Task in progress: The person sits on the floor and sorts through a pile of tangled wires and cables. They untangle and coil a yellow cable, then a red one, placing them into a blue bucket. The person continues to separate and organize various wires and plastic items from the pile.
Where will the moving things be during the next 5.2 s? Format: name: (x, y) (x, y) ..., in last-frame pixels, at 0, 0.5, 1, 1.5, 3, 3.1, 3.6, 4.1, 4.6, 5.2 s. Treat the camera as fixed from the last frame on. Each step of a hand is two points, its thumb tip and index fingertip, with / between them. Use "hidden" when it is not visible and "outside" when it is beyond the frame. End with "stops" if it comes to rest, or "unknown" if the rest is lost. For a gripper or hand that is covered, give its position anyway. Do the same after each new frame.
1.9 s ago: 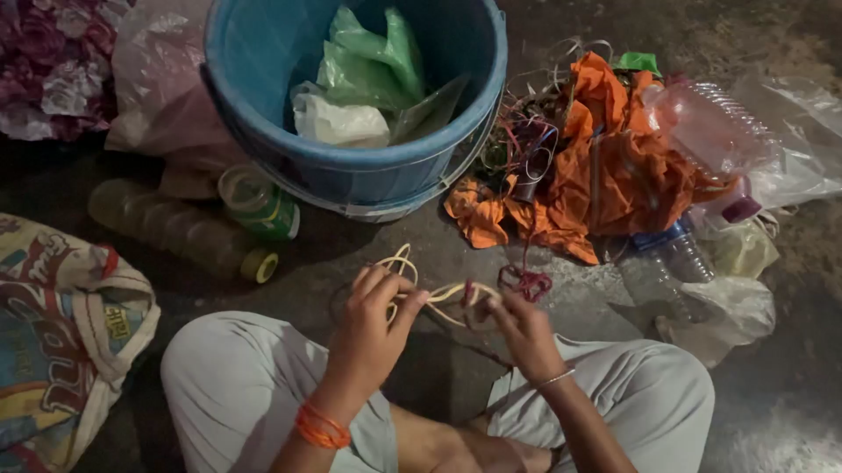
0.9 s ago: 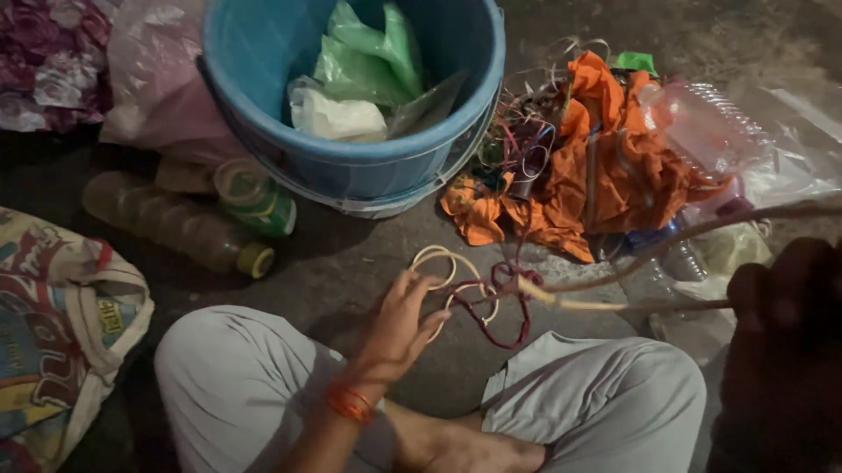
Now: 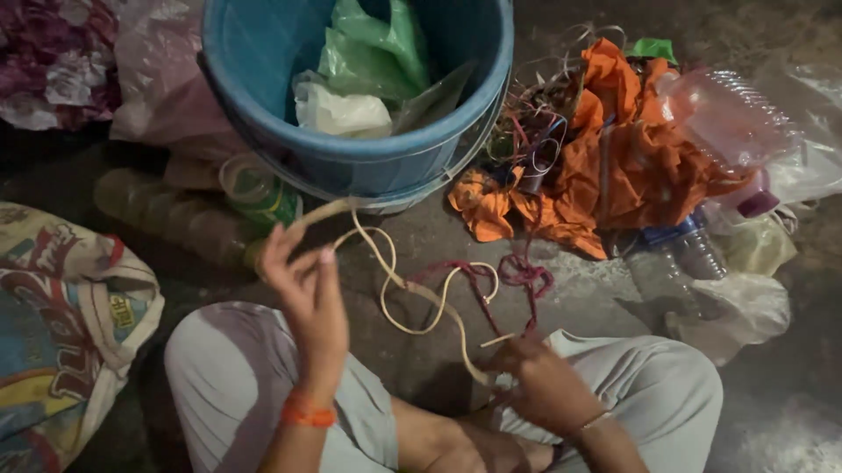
yellow cable: (408, 282) (381, 270) (367, 267) (377, 255) (368, 260) (370, 262) (366, 277) (379, 278) (375, 278) (382, 273)
red cord: (516, 279) (506, 275) (521, 288) (515, 284) (507, 288) (507, 290) (502, 292) (486, 286) (497, 294) (558, 307)
left hand: (326, 255)/(277, 226) (396, 303)/(409, 296) (412, 323)/(411, 318) (274, 244)/(261, 247) (401, 316)/(400, 298) (399, 332)/(411, 294) (474, 290)/(476, 289) (464, 279)/(464, 276) (470, 300)/(474, 297) (339, 263)/(332, 232)
right hand: (497, 392)/(486, 366) (477, 362)/(480, 346) (431, 327)/(431, 312) (547, 334)/(553, 327) (583, 367)/(585, 365) (589, 363)/(590, 366) (507, 358)/(509, 362) (494, 336)/(495, 319) (490, 311)/(488, 306) (623, 319)/(612, 315)

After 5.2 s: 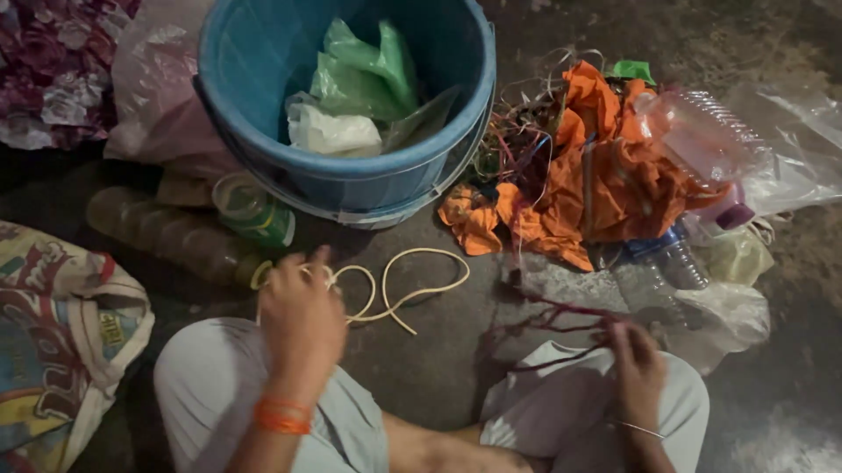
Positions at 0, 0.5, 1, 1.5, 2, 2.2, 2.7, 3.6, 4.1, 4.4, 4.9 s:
yellow cable: (375, 292) (330, 282) (320, 280) stops
red cord: (553, 319) (458, 360) (437, 366) (452, 363) (474, 316) (474, 320) (489, 321) (508, 321) (479, 337) (457, 314) (490, 352)
left hand: (333, 282)/(325, 252) (382, 306)/(376, 276) (434, 315)/(435, 311) (461, 297)/(475, 308) (408, 296)/(423, 295) (417, 326)/(400, 316) (409, 346)/(410, 333) (456, 358)/(460, 345) (441, 362)/(455, 357) (362, 310)/(376, 323) (455, 361)/(453, 353)
right hand: (617, 329)/(606, 325) (472, 402)/(477, 398) (440, 421)/(434, 398) (482, 416)/(468, 394) (632, 331)/(633, 314) (563, 344)/(562, 330) (623, 340)/(644, 320) (463, 374)/(460, 360) (540, 342)/(530, 333) (772, 306)/(771, 284) (642, 337)/(646, 316)

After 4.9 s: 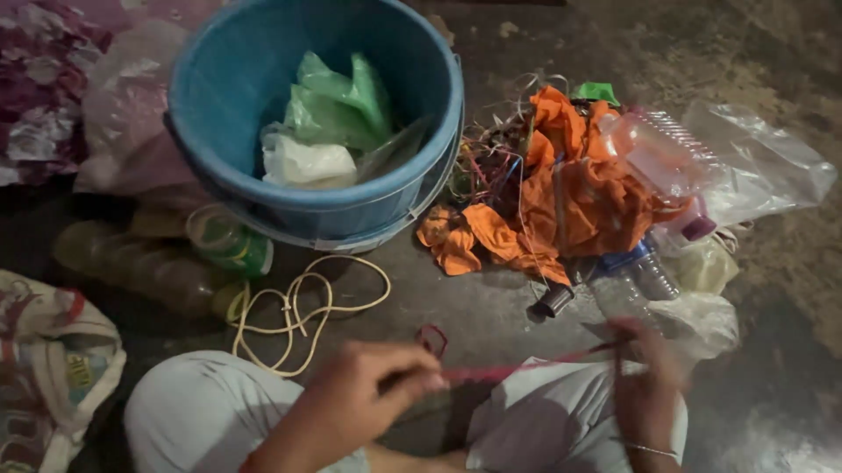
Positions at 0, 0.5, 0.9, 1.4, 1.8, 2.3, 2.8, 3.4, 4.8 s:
red cord: (471, 369) (445, 357) (471, 376) (463, 342) (493, 329) (472, 353) (476, 334) (507, 344) (435, 329)
left hand: (435, 380)/(433, 372) (420, 350)/(412, 344) (477, 363)/(466, 361) (416, 363)/(399, 357) (463, 376)/(449, 366) (426, 372)/(421, 345) (468, 383)/(461, 369) (409, 368)/(404, 355) (439, 346)/(441, 321)
right hand: (617, 347)/(618, 327) (598, 384)/(573, 361) (474, 402)/(471, 365) (582, 340)/(565, 333) (543, 347)/(530, 329) (543, 353)/(534, 332) (493, 375)/(485, 348) (605, 344)/(599, 323) (499, 363)/(506, 317)

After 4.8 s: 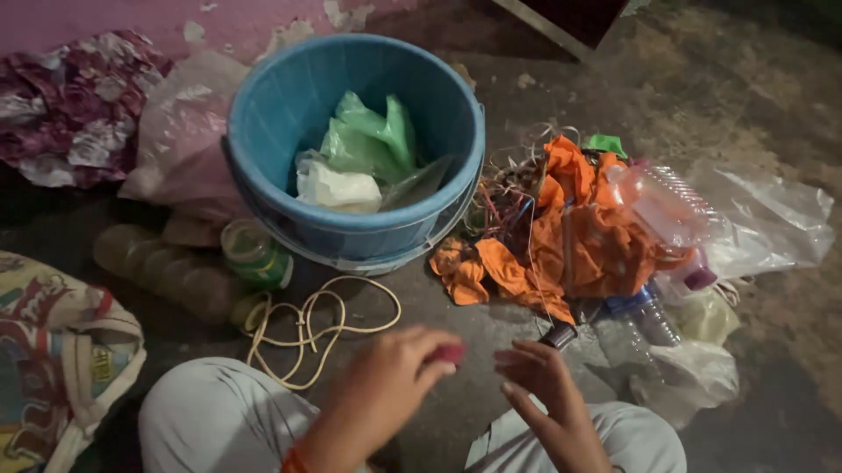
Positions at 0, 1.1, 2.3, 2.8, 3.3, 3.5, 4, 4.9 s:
yellow cable: (313, 326) (311, 317) (429, 359) (420, 366) (403, 370) (399, 361) (379, 349) (379, 349)
red cord: (447, 353) (364, 197) stops
left hand: (455, 368)/(456, 345) (369, 323)/(374, 304) (398, 328)/(404, 326) (420, 350)/(436, 348) (364, 321)/(369, 306) (358, 359)/(350, 308) (432, 410)/(433, 373) (445, 378)/(461, 347)
right hand: (506, 391)/(514, 347) (493, 409)/(487, 388) (526, 393)/(528, 382) (496, 395)/(521, 354) (521, 409)/(514, 393) (515, 420)/(506, 406) (478, 375)/(488, 380) (505, 394)/(498, 387)

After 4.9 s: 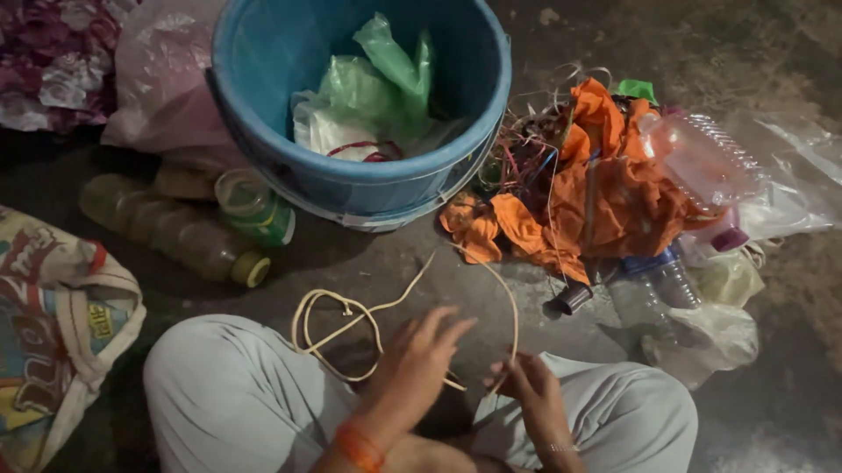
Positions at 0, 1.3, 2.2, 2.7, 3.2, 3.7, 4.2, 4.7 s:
yellow cable: (382, 315) (413, 370) (436, 366) (463, 372) (402, 373) (417, 372) (403, 362) (447, 373)
left hand: (450, 352)/(468, 320) (513, 427)/(488, 387) (471, 376)/(444, 365) (490, 379)/(472, 373) (519, 426)/(489, 358) (501, 384)/(491, 391) (470, 366)/(470, 356) (471, 395)/(469, 390)
right hand: (511, 365)/(503, 357) (539, 357)/(536, 337) (563, 377)/(557, 346) (497, 382)/(521, 348) (518, 364)/(531, 367) (528, 355)/(530, 329) (513, 376)/(525, 342) (528, 376)/(512, 343)

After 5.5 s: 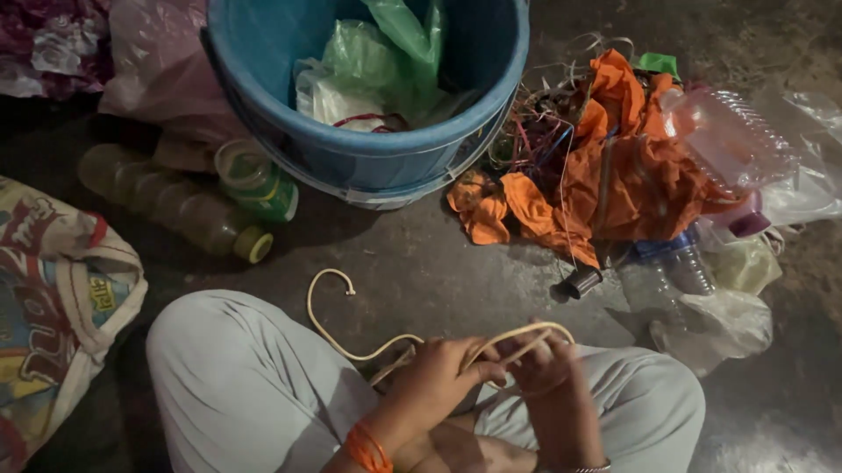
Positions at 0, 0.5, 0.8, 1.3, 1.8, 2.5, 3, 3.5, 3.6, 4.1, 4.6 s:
yellow cable: (454, 344) (462, 350) (462, 321) (397, 334) (394, 338) (428, 354) (429, 342) (418, 343) (418, 344) (412, 341) (396, 332)
left hand: (501, 372)/(496, 366) (510, 383)/(502, 361) (513, 348)/(491, 299) (497, 329)/(492, 330) (496, 316)/(503, 309) (522, 385)/(518, 343) (509, 365)/(503, 339) (521, 371)/(504, 348) (520, 374)/(507, 356) (483, 346)/(481, 349) (470, 352)/(477, 349)
right hand: (573, 349)/(537, 327) (528, 347)/(516, 337) (504, 360)/(496, 364) (541, 343)/(528, 363) (533, 339)/(519, 364) (596, 308)/(565, 307) (553, 322)/(529, 320) (525, 320)/(511, 299) (523, 323)/(514, 304) (520, 326)/(510, 310) (495, 363)/(491, 333)

